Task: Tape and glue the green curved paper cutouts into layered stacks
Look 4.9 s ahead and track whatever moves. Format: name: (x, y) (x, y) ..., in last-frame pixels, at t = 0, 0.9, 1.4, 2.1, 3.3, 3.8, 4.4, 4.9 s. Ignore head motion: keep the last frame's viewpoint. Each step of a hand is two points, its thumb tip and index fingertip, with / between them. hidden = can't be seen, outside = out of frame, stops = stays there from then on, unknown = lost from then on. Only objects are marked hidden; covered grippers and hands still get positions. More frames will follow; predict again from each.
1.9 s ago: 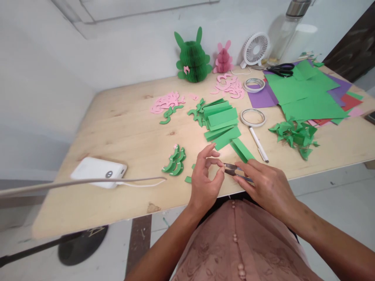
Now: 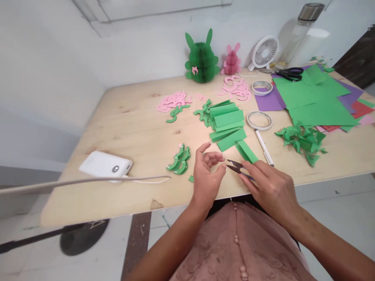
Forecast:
left hand: (226, 164)/(211, 146) (232, 163)/(224, 151) (233, 161)/(223, 149) (232, 162)/(221, 145) (231, 161)/(222, 146) (231, 160)/(219, 143) (230, 161)/(218, 142) (228, 159)/(215, 141)

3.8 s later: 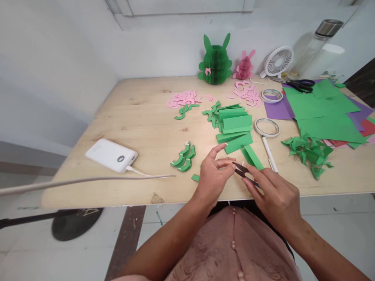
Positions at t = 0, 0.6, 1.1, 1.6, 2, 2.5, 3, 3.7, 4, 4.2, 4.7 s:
blue-handled thread snips: (247, 174) (247, 174) (249, 175) (248, 175) (248, 175) (247, 174) (247, 175) (253, 176) (265, 180) (279, 177) (290, 165)
small strip of white tape: (234, 165) (234, 164) (234, 163) (235, 164) (235, 164) (235, 165) (235, 165) (237, 161) (237, 158) (237, 157) (240, 163)
right hand: (246, 178)/(247, 168) (247, 179)/(247, 168) (248, 179)/(251, 169) (249, 179)/(250, 168) (248, 179)/(249, 168) (248, 178)/(248, 167) (248, 180)/(248, 169) (253, 181)/(252, 169) (264, 183)/(263, 171) (274, 178)/(275, 168) (288, 165)/(290, 157)

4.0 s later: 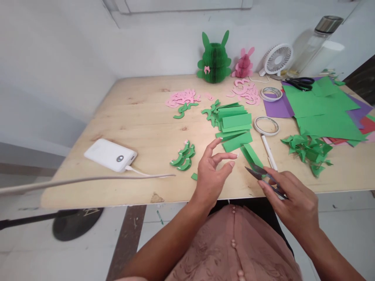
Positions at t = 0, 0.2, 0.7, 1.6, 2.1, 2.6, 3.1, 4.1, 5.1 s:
blue-handled thread snips: (265, 178) (278, 175) (289, 163) (289, 159) stops
green curved paper cutout: (196, 174) (196, 174) (196, 174) (196, 174) (196, 174) (196, 174) (196, 174) (196, 174) (206, 161)
small strip of white tape: (236, 156) (236, 156) (239, 161) (237, 160) (235, 164) (232, 166) (232, 167) (220, 174) (219, 169)
left hand: (235, 161)/(221, 139) (236, 162)/(222, 140) (237, 166)/(225, 148) (232, 164)/(220, 148) (232, 165)/(221, 151) (231, 167)/(220, 153) (230, 169)/(219, 151) (178, 163)/(168, 143) (205, 167)/(209, 147)
right hand: (263, 181)/(263, 169) (274, 177)/(274, 166) (287, 163)/(290, 155) (256, 170)/(253, 164) (238, 171)/(236, 167) (236, 169)/(233, 171) (237, 168)/(234, 172) (222, 176)/(222, 180) (222, 171)/(221, 175)

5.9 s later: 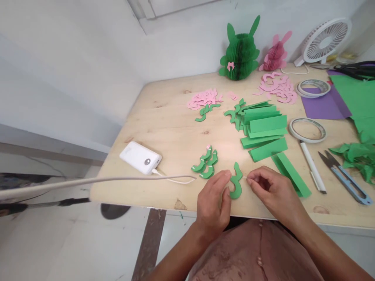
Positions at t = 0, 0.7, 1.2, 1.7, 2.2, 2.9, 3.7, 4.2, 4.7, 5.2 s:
small strip of white tape: (246, 178) (240, 169) (237, 166) stops
left hand: (227, 192)/(232, 176) (233, 199)/(249, 189) (231, 196)/(244, 188) (233, 197)/(244, 186) stops
right hand: (250, 179)/(249, 184) (244, 170)/(242, 174) (240, 166)/(241, 172) stops

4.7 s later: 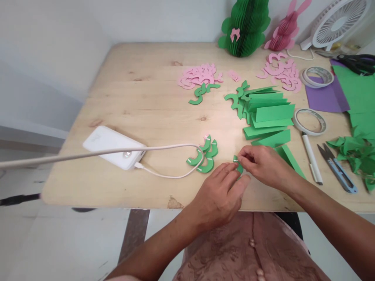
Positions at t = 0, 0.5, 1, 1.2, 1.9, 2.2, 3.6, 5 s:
left hand: (239, 191)/(249, 182) (239, 191)/(248, 182) (240, 191)/(248, 175) (241, 191)/(247, 177) (241, 191)/(248, 176) (240, 191)/(246, 179) stops
right hand: (241, 159)/(240, 165) (240, 159)/(240, 165) (240, 159)/(239, 165) (242, 159)/(240, 166) (243, 159)/(242, 165) (243, 158)/(241, 163) (243, 159)/(241, 165) (249, 168)/(238, 167)

